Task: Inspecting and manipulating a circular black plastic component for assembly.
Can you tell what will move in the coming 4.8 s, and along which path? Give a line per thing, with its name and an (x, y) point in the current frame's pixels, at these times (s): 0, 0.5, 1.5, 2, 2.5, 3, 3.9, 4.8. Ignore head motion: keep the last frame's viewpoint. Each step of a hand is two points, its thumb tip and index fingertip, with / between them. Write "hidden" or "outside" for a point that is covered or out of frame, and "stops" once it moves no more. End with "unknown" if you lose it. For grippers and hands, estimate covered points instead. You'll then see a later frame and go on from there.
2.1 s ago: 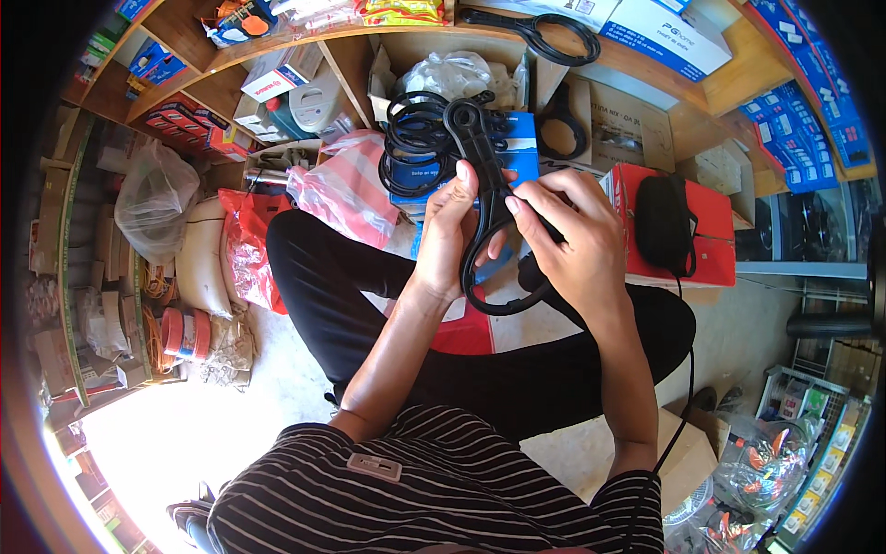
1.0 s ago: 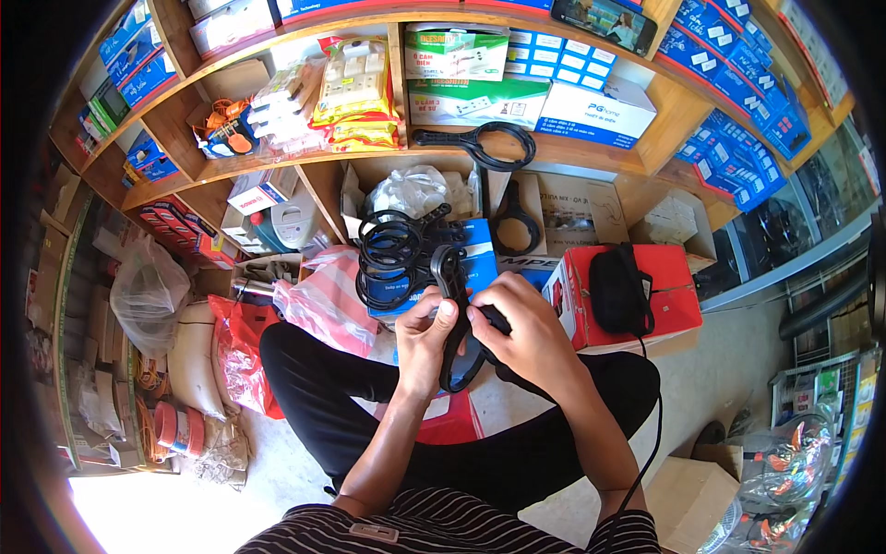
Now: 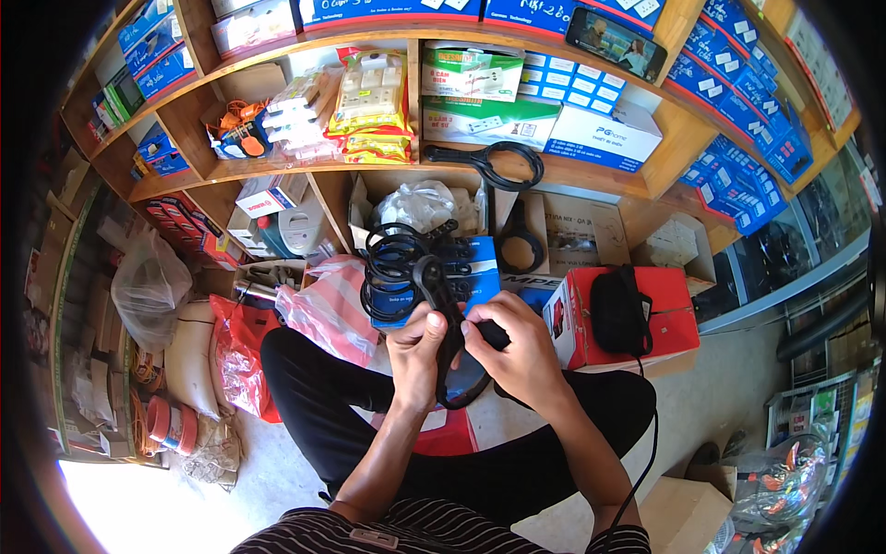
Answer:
black plastic ring wrench: (451, 330) (444, 331) (434, 330) (458, 339) (429, 323) (453, 341) (479, 346) (473, 354)
black cloth: (491, 335) (481, 344) (486, 370) (488, 383) (545, 332) (493, 330) (514, 324) (509, 338)
left hand: (441, 313)/(464, 319) (433, 309)/(458, 324) (407, 302)/(444, 311) (443, 305)/(470, 345) (391, 286)/(440, 296) (432, 305)/(471, 314) (468, 322)/(485, 350) (461, 321)/(495, 329)
right hand: (467, 330)/(474, 321) (462, 327)/(463, 317) (459, 345)/(457, 328) (481, 315)/(480, 308) (589, 275)/(591, 267) (502, 309)/(508, 292) (490, 303)/(497, 293) (515, 298)/(525, 286)

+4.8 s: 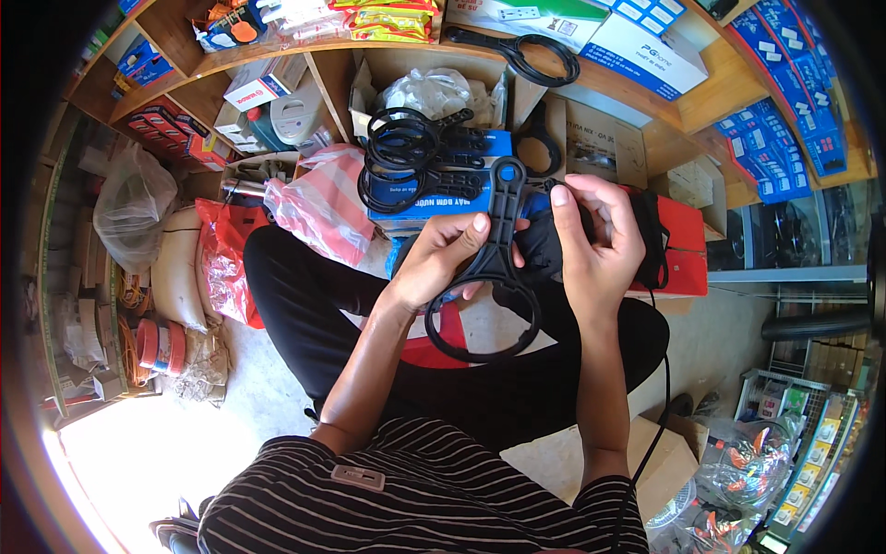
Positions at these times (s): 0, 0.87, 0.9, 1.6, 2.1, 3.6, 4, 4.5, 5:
black plastic ring wrench: (496, 256) (485, 254) (478, 258) (458, 244) (445, 250) (472, 260) (478, 265) (481, 270) (490, 267)
black cloth: (544, 242) (533, 239) (521, 238) (497, 242) (481, 252) (517, 260) (522, 268) (520, 270) (522, 277)
left hand: (487, 214)/(522, 229) (487, 214)/(498, 230) (483, 215)/(493, 230) (472, 206)/(476, 229) (447, 197)/(467, 218) (476, 205)/(497, 226) (491, 216)/(507, 226) (498, 225)/(498, 236) (512, 233)/(497, 228)
right hand: (557, 195)/(571, 184) (517, 222)/(521, 203) (507, 227)/(509, 211) (489, 237)/(499, 212) (496, 225)/(500, 209) (521, 208)/(523, 207) (526, 206)/(523, 206) (532, 200)/(527, 200) (534, 203)/(540, 201)

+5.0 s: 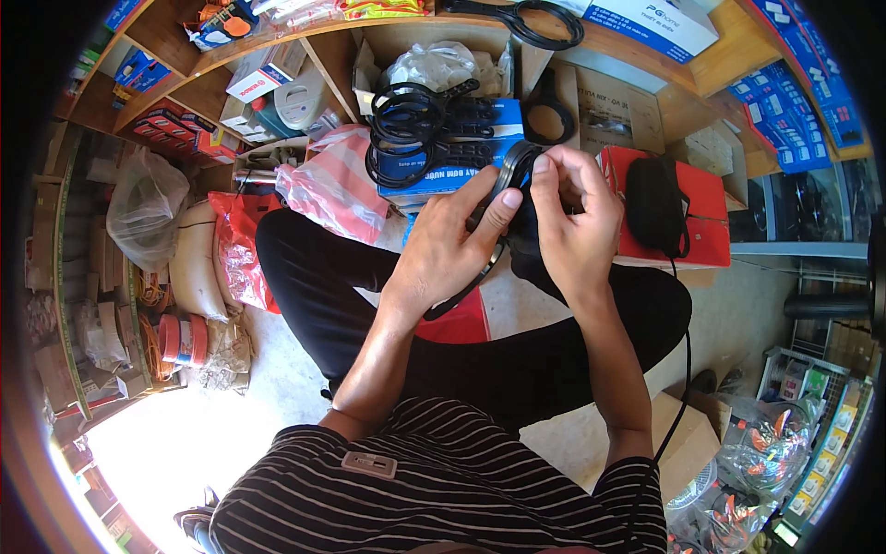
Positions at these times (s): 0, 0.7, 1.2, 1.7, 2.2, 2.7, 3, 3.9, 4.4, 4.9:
black plastic ring wrench: (496, 233) (482, 247) (475, 252) (475, 236) (488, 228) (484, 221) (496, 220) (484, 224) (496, 224) (506, 225)
black cloth: (529, 242) (521, 241) (511, 247) (541, 221) (535, 219) (522, 208) (518, 213) (524, 215) (529, 213) (546, 210)
left hand: (516, 196)/(502, 193) (501, 215)/(484, 226) (494, 220)/(485, 222) (488, 193)/(517, 181) (477, 169)/(520, 192) (476, 169)/(495, 196) (489, 173)/(501, 188) (468, 168)/(498, 163) (483, 166)/(515, 181) (500, 174)/(502, 207)
right hand: (537, 163)/(543, 161) (523, 186)/(528, 168) (505, 198)/(505, 185) (571, 158)/(557, 152) (540, 172)/(539, 171) (501, 186)/(510, 174) (512, 172)/(521, 174) (496, 199)/(506, 188) (513, 191)/(525, 168) (523, 184)/(537, 176)

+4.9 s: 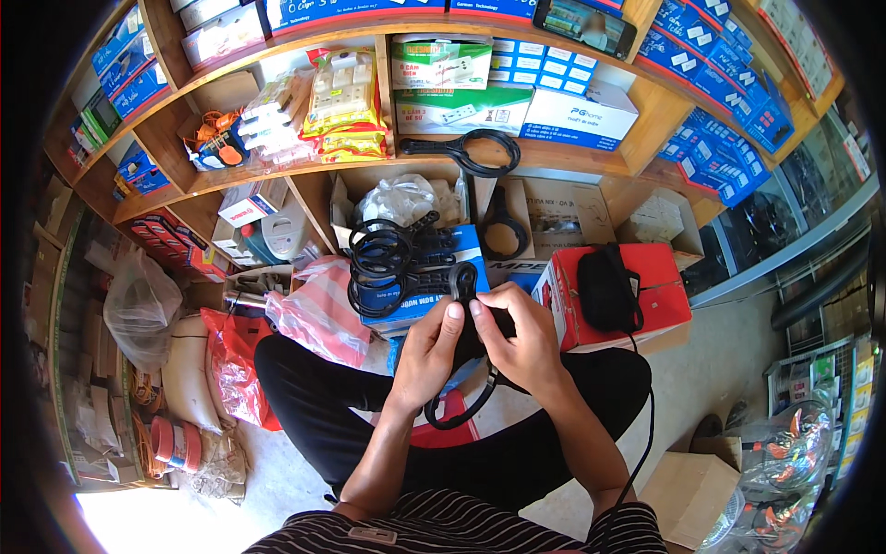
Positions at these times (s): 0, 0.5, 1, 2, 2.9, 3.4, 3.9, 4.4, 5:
black plastic ring wrench: (467, 343) (463, 363) (455, 364) (413, 354) (433, 350) (428, 351) (431, 353) (438, 357) (430, 356)
black cloth: (496, 327) (499, 329) (496, 334) (523, 312) (473, 335) (463, 334) (461, 329) (475, 324) (466, 332)
left hand: (457, 305)/(463, 329) (454, 309)/(481, 327) (436, 306)/(473, 323) (367, 299)/(427, 315) (412, 295)/(443, 315) (404, 299)/(435, 311) (412, 297)/(435, 317) (425, 297)/(446, 324) (424, 299)/(443, 327)
right hand: (475, 310)/(485, 302) (477, 316)/(487, 315) (466, 331)/(476, 332) (560, 271)/(560, 251) (442, 329)/(448, 318) (436, 326)/(438, 315) (437, 319)/(439, 309) (446, 312)/(449, 302) (445, 323)/(446, 307)

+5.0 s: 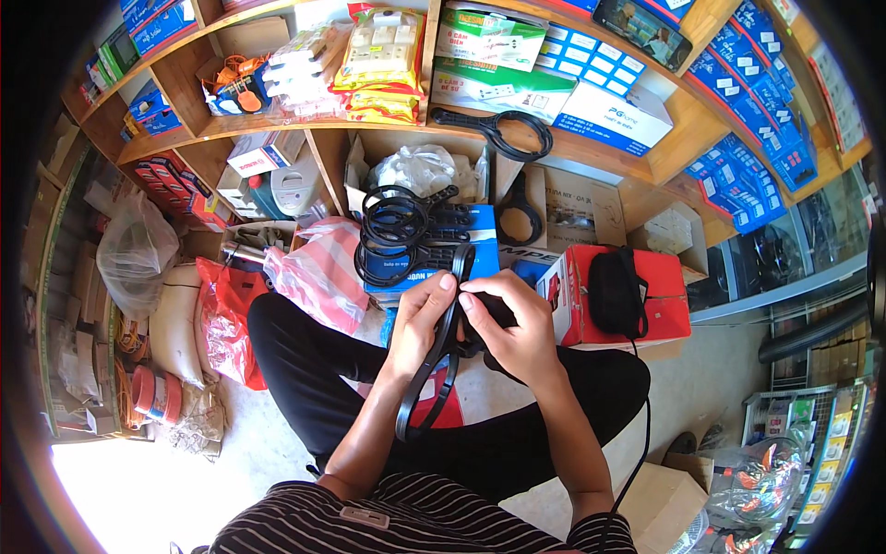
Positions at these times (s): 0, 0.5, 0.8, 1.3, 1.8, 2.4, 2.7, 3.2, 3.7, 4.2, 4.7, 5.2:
black plastic ring wrench: (446, 337) (451, 337) (442, 334) (437, 346) (456, 342) (448, 335) (470, 331) (477, 350) (476, 368) (503, 342) (499, 316) (539, 328)
black cloth: (487, 316) (489, 308) (483, 324) (482, 326) (500, 316) (544, 316) (572, 326) (491, 279) (506, 298) (547, 294) (565, 284) (610, 273)
left hand: (447, 275)/(461, 307) (451, 276)/(469, 306) (438, 272)/(459, 300) (448, 279)/(466, 314) (460, 281)/(482, 318) (454, 276)/(492, 298) (478, 292)/(479, 293) (488, 331)/(498, 304) (483, 339)/(498, 315) (514, 361)/(521, 312) (494, 322)/(492, 309) (328, 396)/(330, 370)
right hand: (466, 304)/(471, 288) (469, 296)/(483, 278) (459, 312)/(462, 295) (464, 313)/(477, 304) (490, 289)/(504, 287) (611, 261)/(609, 254) (630, 335)/(626, 259) (490, 328)/(481, 293) (467, 321)/(511, 261) (551, 278)/(537, 267) (558, 268)/(549, 266) (563, 268)/(569, 302)

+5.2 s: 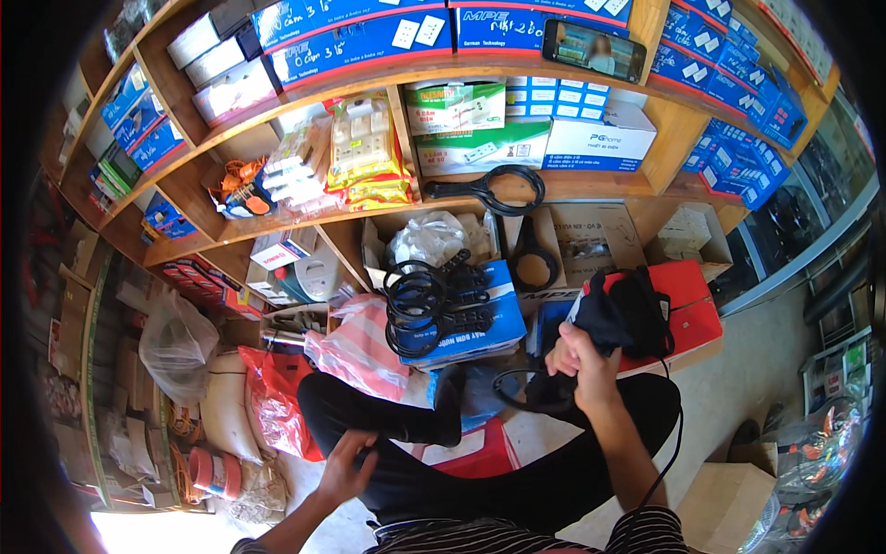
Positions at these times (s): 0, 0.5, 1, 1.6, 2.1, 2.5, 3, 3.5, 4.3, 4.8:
black plastic ring wrench: (551, 381) (517, 153) (503, 130) (480, 126) (485, 135) (488, 179) (479, 144) (476, 201) (603, 296) (591, 324)
black cloth: (609, 316) (541, 90) (524, 86) (502, 90) (502, 103) (472, 131) (448, 122) (504, 150) (641, 240) (612, 245)
left hand: (378, 463)/(377, 441) (402, 526)/(428, 503) (389, 515)/(421, 501) (390, 522)/(420, 506) (390, 525)/(423, 511) (390, 522)/(423, 510) (385, 525)/(422, 511) (399, 518)/(423, 504) (537, 336)/(537, 381) (577, 389)/(563, 403)
right hand: (563, 323)/(576, 352) (509, 109)/(507, 111) (480, 61)/(494, 49) (441, 90)/(473, 56) (456, 92)/(479, 62) (460, 130)/(473, 116) (430, 111)/(453, 90) (482, 149)/(481, 153) (637, 202)/(641, 226) (615, 201)/(617, 222)

